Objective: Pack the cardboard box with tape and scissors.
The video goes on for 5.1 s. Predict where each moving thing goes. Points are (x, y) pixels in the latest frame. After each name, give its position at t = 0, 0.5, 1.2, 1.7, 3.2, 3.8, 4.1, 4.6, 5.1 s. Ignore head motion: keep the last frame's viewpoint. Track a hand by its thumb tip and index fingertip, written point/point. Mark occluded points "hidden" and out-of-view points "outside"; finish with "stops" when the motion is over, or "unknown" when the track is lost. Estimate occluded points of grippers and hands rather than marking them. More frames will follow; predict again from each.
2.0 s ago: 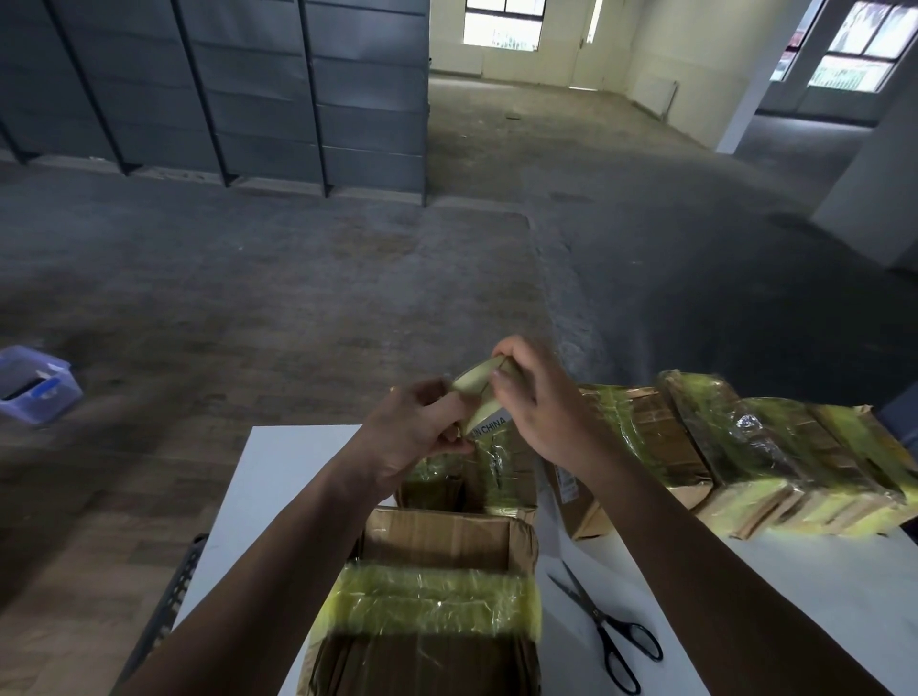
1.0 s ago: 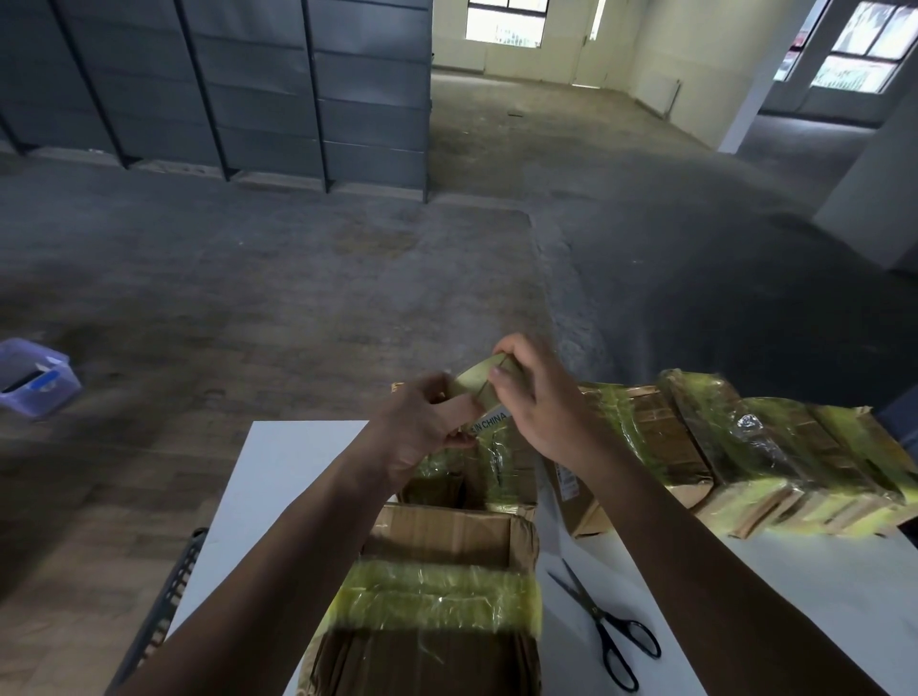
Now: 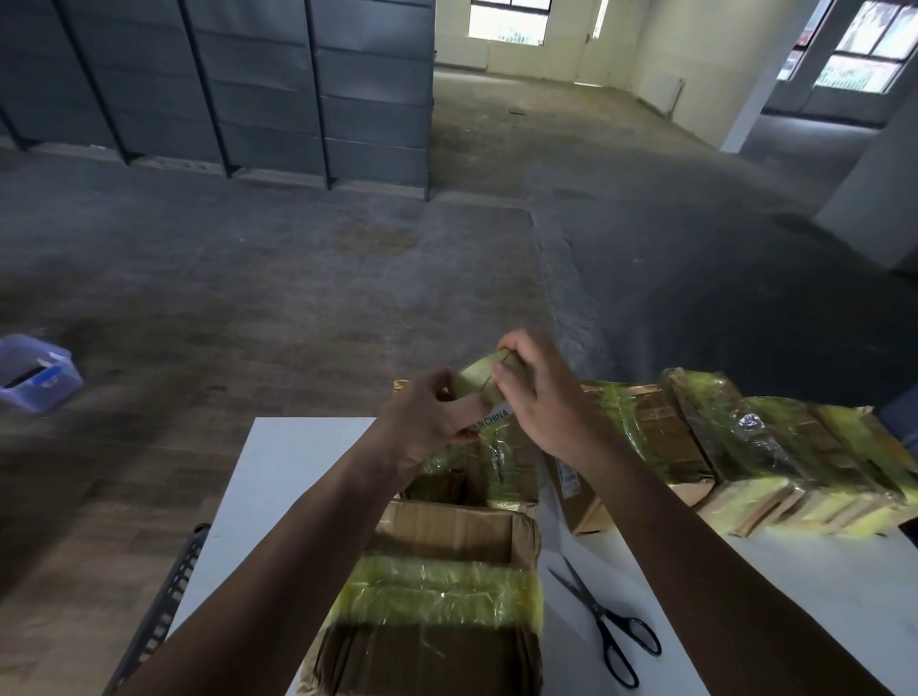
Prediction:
left hand: (491, 402)/(485, 394) (497, 401)/(484, 392) (512, 395)/(485, 396) (489, 400)/(464, 376) (483, 401)/(471, 414) (479, 396)/(469, 415) (472, 400)/(469, 410) (477, 399)/(465, 411) (468, 399)/(470, 413)
right hand: (492, 361)/(493, 358) (492, 359)/(493, 358) (496, 363)/(496, 362) (501, 369)/(509, 362) (496, 382)/(509, 373) (496, 383)/(512, 370) (496, 383)/(509, 374) (495, 382)/(505, 377) (491, 390)/(507, 376)

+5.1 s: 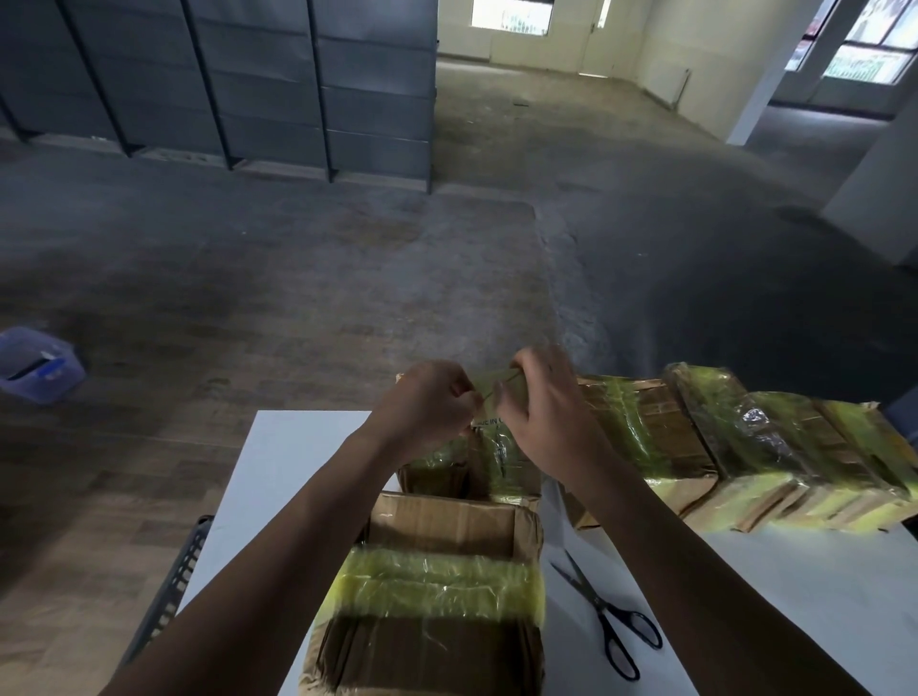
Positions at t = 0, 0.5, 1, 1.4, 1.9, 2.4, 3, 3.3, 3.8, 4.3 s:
roll of yellowish packing tape: (499, 393) (500, 399) (495, 399) (498, 399) (504, 393) (502, 395) (505, 395) (498, 397) (494, 420) (463, 447)
left hand: (472, 394)/(473, 408) (471, 399)/(474, 417) (466, 394)/(461, 406) (462, 396)/(467, 408) (473, 383)/(476, 403) (466, 388)/(469, 401) (468, 385)/(473, 402) (484, 393)/(476, 413) (457, 426)/(454, 437) (416, 451)/(410, 451)
right hand: (495, 384)/(511, 370) (500, 383)/(512, 377) (493, 384)/(506, 374) (495, 389)/(507, 373) (505, 375)/(515, 369) (500, 383)/(513, 373) (509, 378)/(521, 377) (499, 382)/(513, 375) (501, 403)/(510, 411) (480, 456)/(462, 427)

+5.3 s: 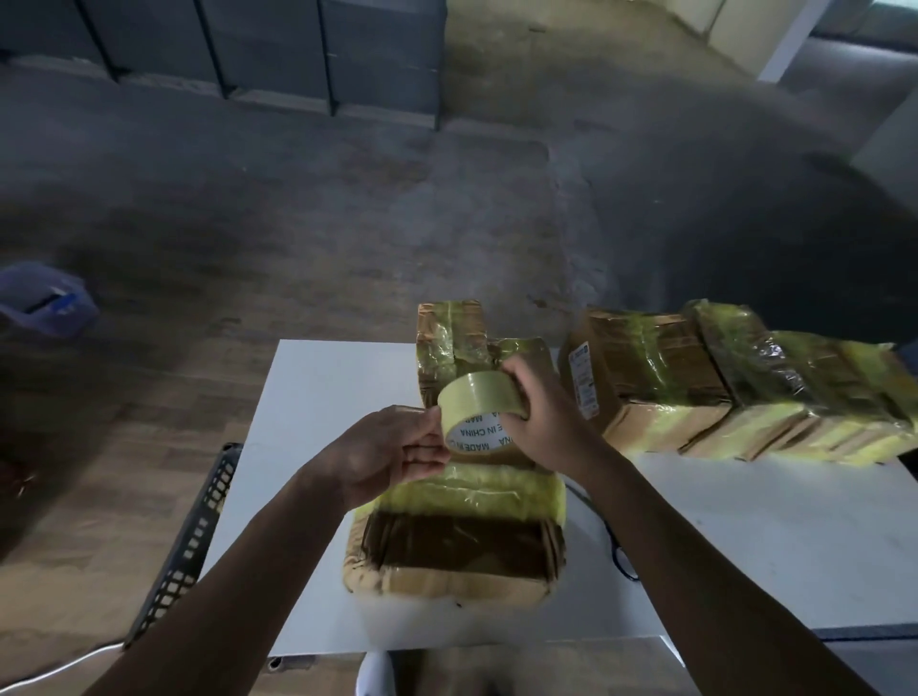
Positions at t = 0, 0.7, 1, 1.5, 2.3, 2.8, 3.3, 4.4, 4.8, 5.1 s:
roll of yellowish packing tape: (480, 412) (478, 448) (445, 445) (426, 466) (414, 468) (406, 468) (420, 472) (464, 483) (502, 484) (499, 487)
large worn cardboard box with yellow tape: (459, 517) (459, 517) (459, 517) (459, 517) (459, 517) (466, 511) (470, 515) stops
left hand: (440, 411)/(459, 435) (411, 449)/(412, 467) (393, 435)/(382, 465) (360, 460)/(349, 489) (372, 475)/(351, 502) (374, 465)/(384, 444) (403, 500)/(414, 447) (419, 464)/(389, 450) (416, 466)/(392, 454) (453, 504)/(459, 478)
right hand: (500, 408)/(498, 383) (491, 454)/(485, 420) (451, 448)/(446, 418) (431, 466)/(423, 447) (385, 482)/(396, 443) (408, 487)/(389, 442) (429, 480)/(395, 436) (463, 492)/(445, 445) (503, 484)/(470, 450) (496, 486)/(468, 452)

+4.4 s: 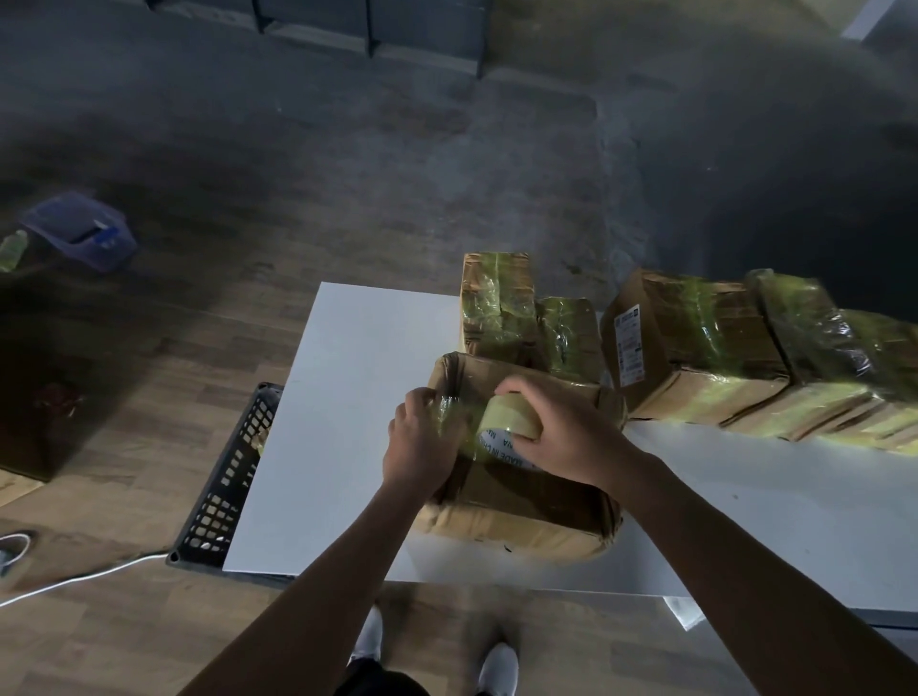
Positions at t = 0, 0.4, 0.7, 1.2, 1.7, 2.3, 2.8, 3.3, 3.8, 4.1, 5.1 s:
roll of yellowish packing tape: (509, 429) (547, 434) (543, 437) (556, 436) (553, 431) (595, 440) (596, 430) (626, 439) (674, 459) (657, 457) (636, 418)
large worn cardboard box with yellow tape: (518, 459) (515, 458) (512, 459) (511, 457) (510, 453) (509, 452) (508, 448) (506, 448) (509, 450) (503, 449) (494, 428)
left hand: (462, 409)/(432, 394) (458, 411)/(434, 397) (494, 450)/(501, 426) (522, 486)/(496, 417) (522, 478)/(500, 412) (529, 481)/(511, 412) (575, 496)/(544, 411) (615, 510)/(579, 420) (617, 532)/(581, 425) (644, 537)/(618, 433) (575, 513)/(591, 404)
right hand: (507, 437)/(493, 390) (548, 434)/(517, 398) (540, 436)/(514, 400) (565, 443)/(533, 392) (557, 427)/(528, 388) (582, 429)/(551, 402) (600, 448)/(592, 385) (626, 441)/(603, 393) (684, 464)/(652, 417) (662, 465)/(637, 415) (628, 430)/(642, 377)

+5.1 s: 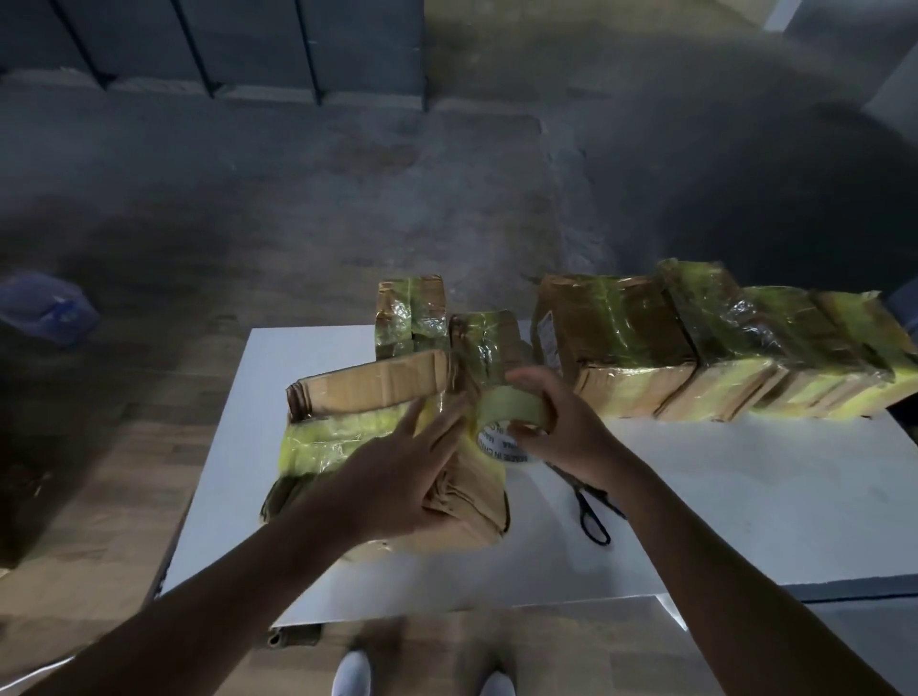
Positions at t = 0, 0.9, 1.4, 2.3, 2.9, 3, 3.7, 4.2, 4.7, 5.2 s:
roll of yellowish packing tape: (512, 422) (486, 374) (413, 376) (413, 388) (440, 446) (445, 450) (430, 462) (433, 469) (422, 477) (431, 478)
large worn cardboard box with yellow tape: (390, 452) (381, 444) (347, 452) (309, 461) (302, 465) (300, 469) (293, 468) (299, 468) (295, 468) (302, 463)
left hand: (461, 526)/(469, 414) (369, 468)/(353, 370) (382, 504)/(351, 362) (376, 520)/(348, 389) (377, 537)/(395, 401) (374, 540)/(393, 408) (367, 544)/(385, 412) (366, 554)/(388, 413) (353, 552)/(402, 423) (374, 540)/(402, 428)
right hand: (512, 434)/(506, 381) (485, 374)/(477, 329) (416, 372)/(390, 321) (424, 395)/(380, 351) (446, 443)/(417, 415) (451, 448)/(424, 419) (425, 476)/(415, 432) (427, 481)/(428, 449) (418, 485)/(419, 457) (416, 492)/(420, 451)

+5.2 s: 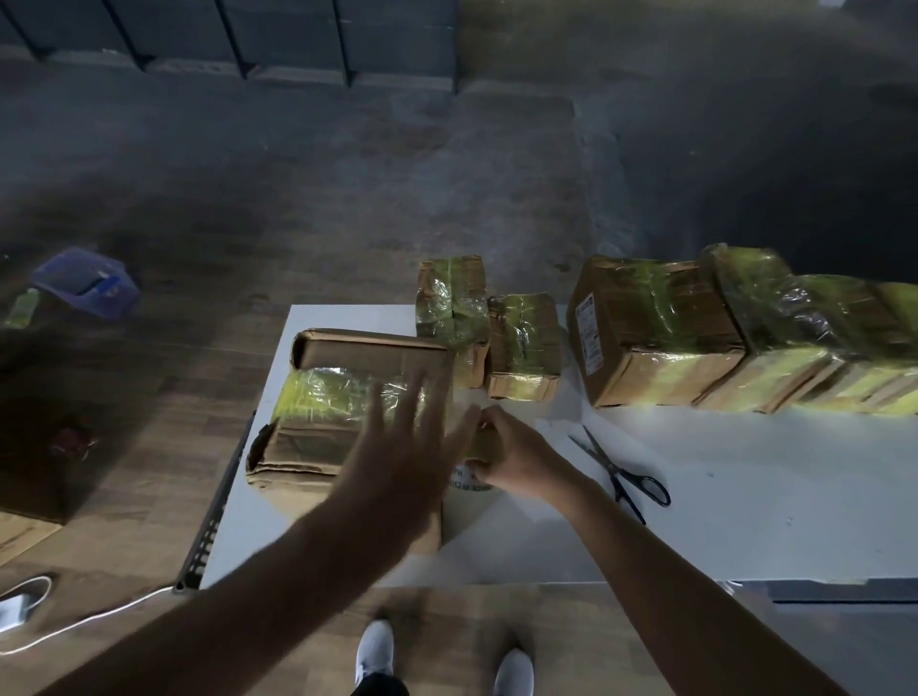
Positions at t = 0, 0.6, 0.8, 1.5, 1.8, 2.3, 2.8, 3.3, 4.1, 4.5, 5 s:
roll of yellowish packing tape: (476, 456) (472, 457) (472, 457) (472, 457) (472, 457) (469, 484) (481, 474) (484, 473) (481, 477) stops
large worn cardboard box with yellow tape: (356, 431) (356, 431) (356, 431) (356, 431) (356, 431) (356, 431) (356, 431) (356, 431) (365, 422) (371, 416) (368, 414)
black-handled scissors: (615, 471) (615, 471) (606, 459) (613, 484) (571, 468) (554, 421) (539, 425) (527, 413) (500, 421) stops
left hand: (431, 509)/(461, 403) (513, 510)/(501, 506) (547, 507)/(541, 504) (600, 482)/(602, 476) (549, 471)/(563, 484) (531, 483)/(520, 561) (507, 485)/(504, 518) (504, 490)/(505, 528) (494, 492)/(497, 530) (491, 491)/(496, 530) (486, 487)/(491, 525)
right hand: (465, 468)/(470, 429) (547, 470)/(535, 438) (607, 481)/(607, 462) (617, 505)/(630, 487) (590, 489)/(576, 472) (569, 437)/(549, 426) (564, 442)/(533, 418) (556, 427)/(527, 407) (520, 432)/(496, 414) (525, 431)/(510, 415) (516, 435)/(508, 411)

